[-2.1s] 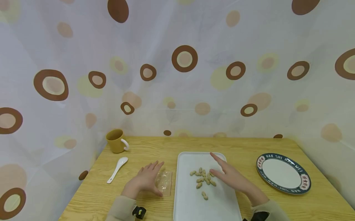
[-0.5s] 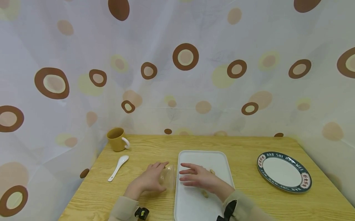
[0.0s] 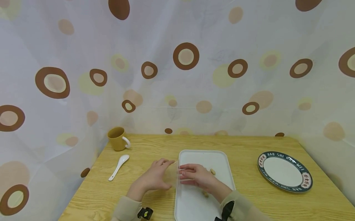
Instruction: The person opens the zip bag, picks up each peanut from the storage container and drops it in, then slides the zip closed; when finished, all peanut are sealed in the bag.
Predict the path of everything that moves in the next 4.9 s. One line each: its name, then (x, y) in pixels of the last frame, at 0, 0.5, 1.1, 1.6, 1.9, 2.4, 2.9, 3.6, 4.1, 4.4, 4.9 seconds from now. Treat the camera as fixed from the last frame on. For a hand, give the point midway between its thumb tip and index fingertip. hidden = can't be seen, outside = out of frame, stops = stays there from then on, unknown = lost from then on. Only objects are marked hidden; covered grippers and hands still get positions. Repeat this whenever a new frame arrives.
clear zip bag: (171, 176) (180, 176) (186, 178) (184, 177) (183, 177) (182, 176) (183, 174) (182, 172) (182, 173) stops
left hand: (178, 170) (181, 170) (186, 167) (186, 171) (187, 172) (185, 170) (187, 168) (181, 162) (179, 163) (181, 167) (183, 170)
right hand: (184, 167) (187, 168) (189, 168) (187, 168) (187, 168) (186, 167) (191, 166) (193, 167) (194, 166) (194, 164) (192, 170)

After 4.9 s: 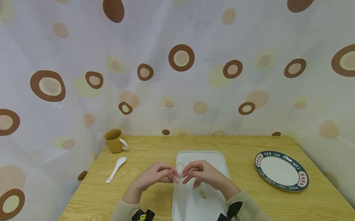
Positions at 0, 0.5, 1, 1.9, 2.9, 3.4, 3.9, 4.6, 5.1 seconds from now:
clear zip bag: (179, 176) (177, 178) (176, 176) (177, 171) (173, 170) (172, 170) (173, 170) stops
peanut in shell: hidden hidden hidden hidden (210, 172) (210, 172) (210, 172) (206, 161) (194, 158)
left hand: (180, 171) (176, 173) (182, 171) (186, 163) stops
right hand: (189, 171) (192, 169) (191, 167) (188, 169) (209, 164) (213, 170) (214, 171) (210, 160) (198, 158)

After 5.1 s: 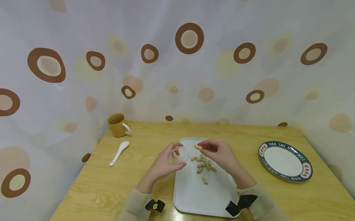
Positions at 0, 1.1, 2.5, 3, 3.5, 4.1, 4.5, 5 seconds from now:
peanut in shell: (213, 168) hidden (213, 168) (213, 161) (206, 157) (194, 153) (189, 155) hidden
right hand: (202, 147) (195, 150) (216, 165) (216, 160) (210, 155) (198, 152) (194, 154) (198, 152)

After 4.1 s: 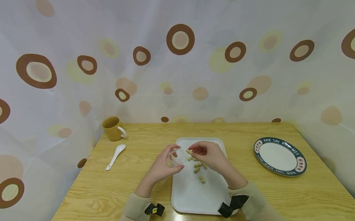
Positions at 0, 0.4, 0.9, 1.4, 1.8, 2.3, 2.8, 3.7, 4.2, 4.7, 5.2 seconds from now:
peanut in shell: (206, 161) (206, 161) (206, 161) (206, 161) (206, 161) (206, 161) (206, 161) (201, 154) (190, 155) (183, 161) hidden
right hand: (194, 151) (190, 153) (194, 152) (207, 151) (210, 155) (210, 158) (209, 159) (205, 151) (193, 152) (189, 153) (203, 152)

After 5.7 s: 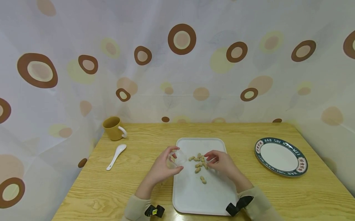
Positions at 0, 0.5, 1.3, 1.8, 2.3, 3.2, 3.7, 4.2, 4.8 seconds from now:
peanut in shell: (205, 165) (205, 164) (203, 158) (196, 153) (188, 154) hidden hidden hidden hidden
right hand: (209, 159) (208, 162) (207, 155) (201, 152) (193, 153) (198, 155) (204, 159) (205, 166) (204, 172)

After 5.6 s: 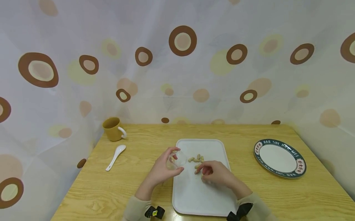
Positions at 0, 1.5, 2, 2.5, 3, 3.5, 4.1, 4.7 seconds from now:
peanut in shell: (202, 159) (202, 159) (202, 159) (202, 159) (202, 158) (201, 158) (194, 153) hidden
right hand: (203, 172) (195, 149) (205, 152) (206, 155) (205, 157) (205, 156) (196, 151) (190, 153)

